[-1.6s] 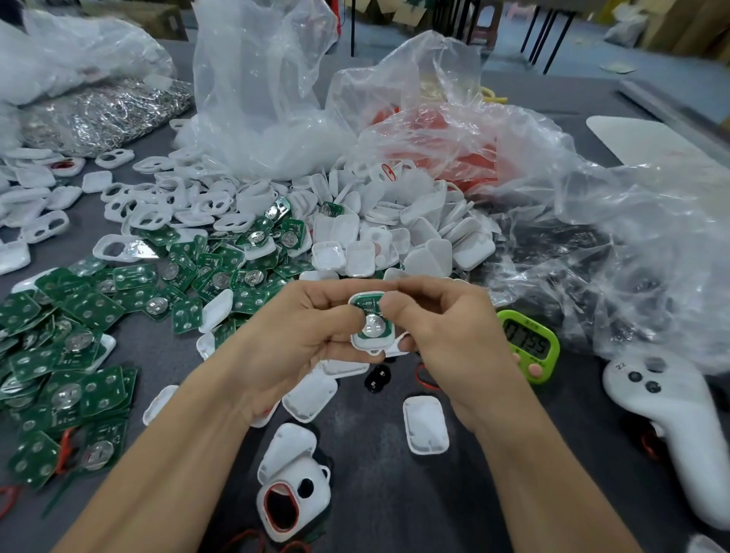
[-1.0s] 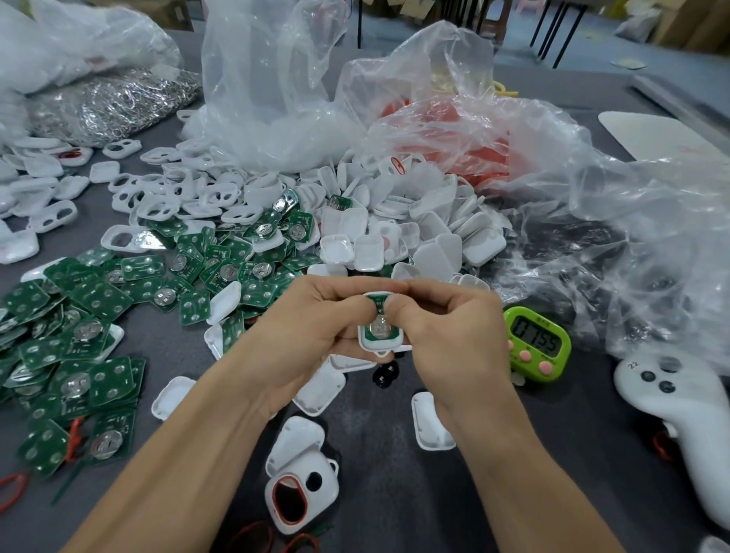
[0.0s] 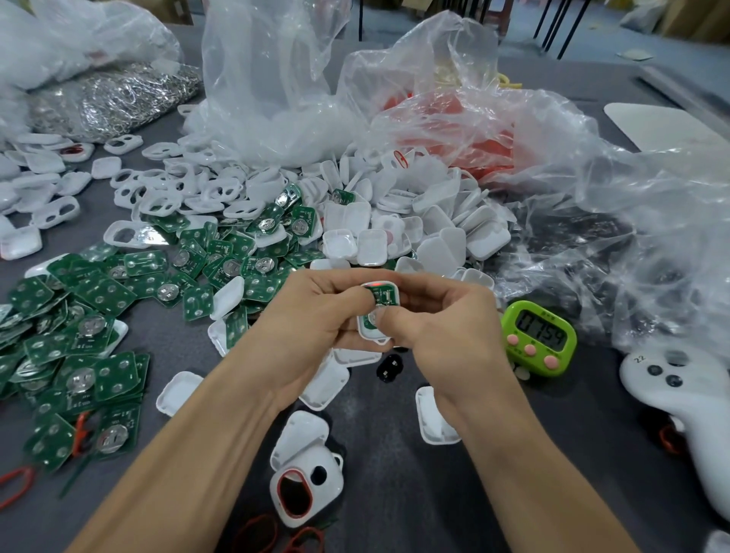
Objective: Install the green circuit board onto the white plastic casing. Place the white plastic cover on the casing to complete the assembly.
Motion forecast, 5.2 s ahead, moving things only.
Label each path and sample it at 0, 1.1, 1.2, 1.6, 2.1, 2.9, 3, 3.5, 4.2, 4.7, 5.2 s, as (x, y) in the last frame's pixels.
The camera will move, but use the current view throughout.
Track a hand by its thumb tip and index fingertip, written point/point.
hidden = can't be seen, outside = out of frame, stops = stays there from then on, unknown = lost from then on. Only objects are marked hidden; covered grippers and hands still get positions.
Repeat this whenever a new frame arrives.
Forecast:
white plastic casing with red-rimmed button: (376, 312) (351, 289) (353, 288) (367, 289) (375, 291) (377, 292) (376, 292) (379, 301) (387, 299) (387, 291) (392, 291)
green circuit board with coin battery: (379, 306) (352, 285) (353, 285) (367, 286) (375, 289) (372, 288) (370, 288) (379, 303) hidden hidden hidden
white plastic cover: hidden (407, 272) (408, 263) (416, 265) (408, 279) (403, 274) (401, 273) (384, 282) (390, 290) stops
left hand: (376, 304)/(406, 287) (351, 283)/(370, 267) (351, 290)/(369, 269) (365, 317)/(382, 269) (370, 309)/(390, 268) (385, 324)/(384, 266) (383, 327)/(380, 266) (384, 328)/(376, 266) (395, 321)/(381, 278) (388, 290)/(375, 277) (382, 286)/(391, 262)
right hand: (376, 318)/(373, 275) (402, 283)/(403, 269) (410, 264)/(416, 275) (423, 264)/(426, 253) (413, 271)/(400, 262) (423, 272)/(417, 263) (424, 274)/(416, 263) (400, 285)/(404, 276) (399, 294)/(403, 282) (390, 295)/(403, 283) (396, 299)/(407, 289)

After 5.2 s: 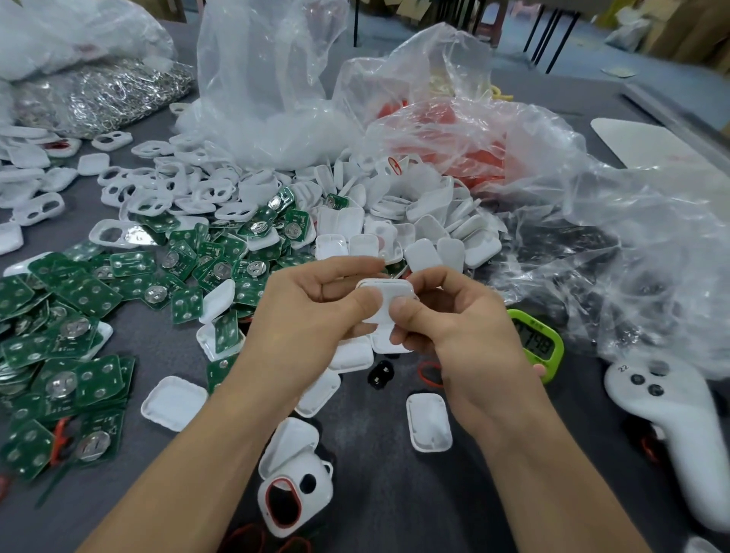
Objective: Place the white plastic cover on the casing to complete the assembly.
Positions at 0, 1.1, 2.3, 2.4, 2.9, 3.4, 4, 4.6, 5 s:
white plastic casing with red-rimmed button: (384, 300) (385, 305) (382, 306) (376, 304) (375, 295) (371, 303) (396, 290) (380, 304) (397, 279)
white plastic cover: (386, 294) (388, 299) (385, 301) (380, 298) (375, 290) (386, 287) (397, 284) (381, 301) (399, 270)
left hand: (375, 294)/(384, 271) (373, 302)/(382, 277) (404, 320)/(399, 266) (408, 328)/(392, 272) (397, 291)/(388, 268) (377, 281)/(380, 274) (388, 307)/(386, 280) (404, 315)/(390, 305) (385, 288)/(384, 265)
right hand: (389, 307)/(400, 298) (401, 293)/(398, 289) (396, 309)/(362, 304) (390, 303)/(360, 307) (397, 292)/(383, 273) (376, 292)/(376, 276) (404, 291)/(417, 271) (380, 308)/(398, 308) (400, 285)/(413, 284)

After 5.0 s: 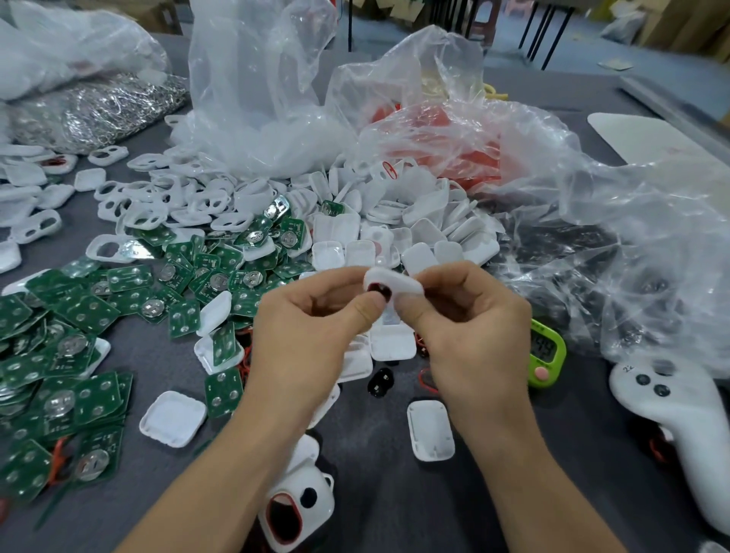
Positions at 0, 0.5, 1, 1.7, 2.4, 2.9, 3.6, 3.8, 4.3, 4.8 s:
white plastic casing with red-rimmed button: (392, 286) (384, 292) (375, 315) (371, 308) (391, 304) (378, 306) (392, 301) (388, 294) (380, 291) (388, 300)
white plastic cover: (395, 277) (385, 295) (376, 312) (371, 305) hidden hidden hidden hidden (378, 287) (388, 297)
left hand: (381, 296)/(379, 273) (376, 283)/(375, 265) (369, 319)/(390, 293) (377, 306)/(374, 304) (383, 307)/(391, 295) (388, 295)/(378, 295) (389, 303)/(387, 292) (378, 302)/(381, 280) (388, 305)/(388, 273) (385, 307)/(369, 269)
right hand: (396, 292)/(409, 291) (390, 305)/(389, 286) (381, 323)/(384, 314) (368, 307)/(379, 301) (392, 318)/(393, 301) (388, 326)/(378, 297) (379, 332)/(377, 297) (395, 306)/(393, 283) (380, 310)/(383, 291) (395, 305)/(399, 296)

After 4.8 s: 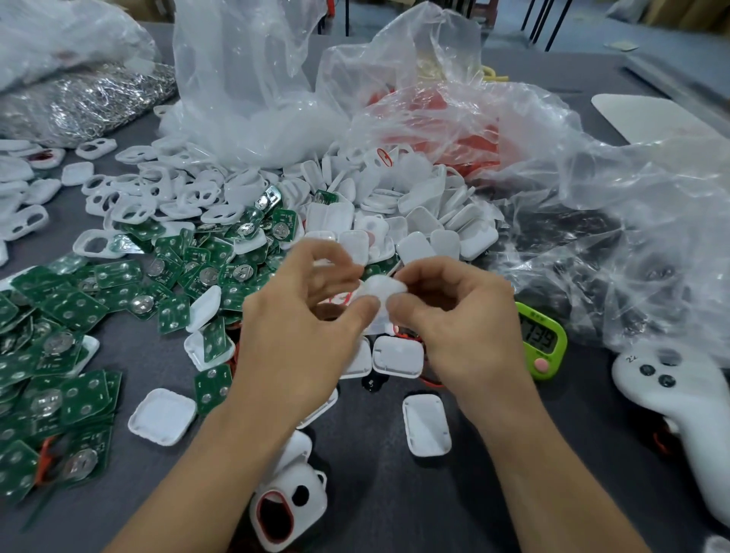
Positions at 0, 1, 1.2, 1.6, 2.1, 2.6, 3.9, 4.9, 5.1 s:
white plastic casing with red-rimmed button: (381, 293) (369, 302) (372, 291) (375, 304) (374, 311) (371, 306) (376, 291) (377, 286) (382, 289)
white plastic cover: (381, 290) (370, 299) (372, 288) (375, 301) (374, 308) (370, 302) (378, 290) (377, 285) (383, 286)
left hand: (378, 300)/(359, 261) (372, 298)/(377, 272) (369, 290)/(375, 264) (380, 304)/(380, 291) (375, 314)/(381, 300) (380, 313)/(382, 289) (378, 291)/(376, 267) (365, 280)/(371, 263) (371, 288)/(373, 274)
right hand: (388, 298)/(392, 289) (371, 301)/(378, 288) (383, 295)/(393, 277) (384, 311)/(406, 312) (387, 311)/(404, 318) (391, 302)/(398, 305) (387, 295)/(381, 270) (375, 294)/(383, 266) (387, 297)/(392, 273)

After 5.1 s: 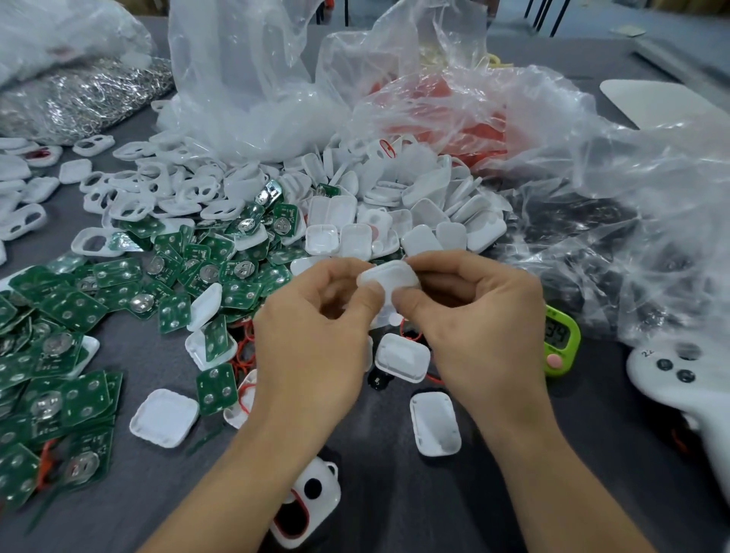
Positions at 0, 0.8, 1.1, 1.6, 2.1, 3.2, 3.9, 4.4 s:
white plastic casing with red-rimmed button: (387, 284) (383, 308) (384, 303) (383, 300) (383, 307) (392, 291) (390, 301) (386, 288)
white plastic cover: (388, 280) (383, 304) (384, 299) (383, 296) (383, 303) hidden hidden hidden
left hand: (375, 283)/(378, 269) (384, 304)/(390, 280) (386, 301)/(388, 288) (386, 304)/(374, 293) (379, 309)/(378, 310) (415, 324)/(390, 273) (390, 295)/(392, 278) (387, 286)/(379, 271)
right hand: (392, 292)/(397, 267) (385, 307)/(375, 286) (386, 305)/(377, 287) (395, 301)/(402, 297) (394, 304)/(408, 311) (392, 300)/(367, 266) (396, 311)/(387, 284) (386, 300)/(382, 278)

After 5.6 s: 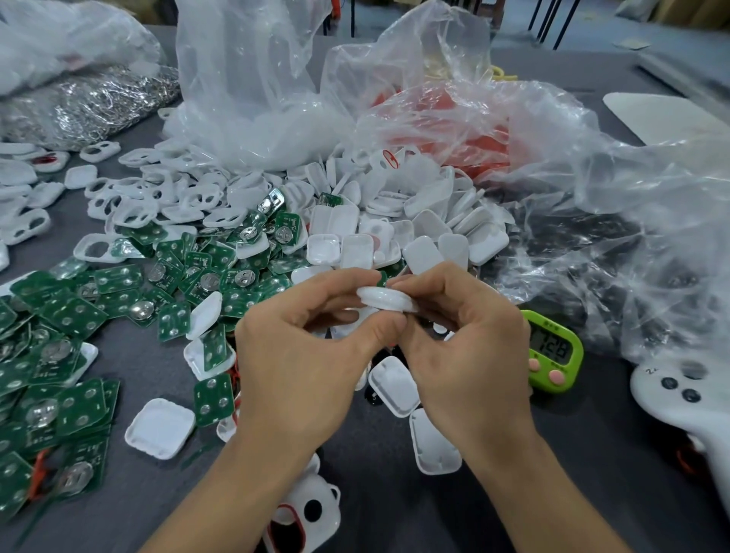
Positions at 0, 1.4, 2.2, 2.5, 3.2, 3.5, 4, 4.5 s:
white plastic casing with red-rimmed button: (387, 301) (370, 314) (369, 319) (372, 314) (385, 301) (391, 299) (376, 305) (381, 319)
green circuit board with coin battery: hidden hidden hidden hidden (386, 301) (391, 298) (374, 301) (380, 318)
white plastic cover: (386, 296) (376, 313) (376, 318) (379, 313) (399, 290) (415, 276) (408, 344) hidden
left hand: (400, 312)/(378, 267) (376, 322)/(394, 289) (380, 328)/(386, 297) (381, 323)/(386, 296) (378, 303)/(388, 274) (376, 301)/(390, 272) (359, 292)/(395, 270) (367, 304)/(406, 291)
right hand: (383, 313)/(391, 292) (370, 354)/(376, 308) (367, 345)/(373, 312) (380, 346)/(373, 308) (408, 306)/(393, 278) (438, 274)/(429, 267) (416, 316)/(416, 328) (383, 339)/(382, 304)

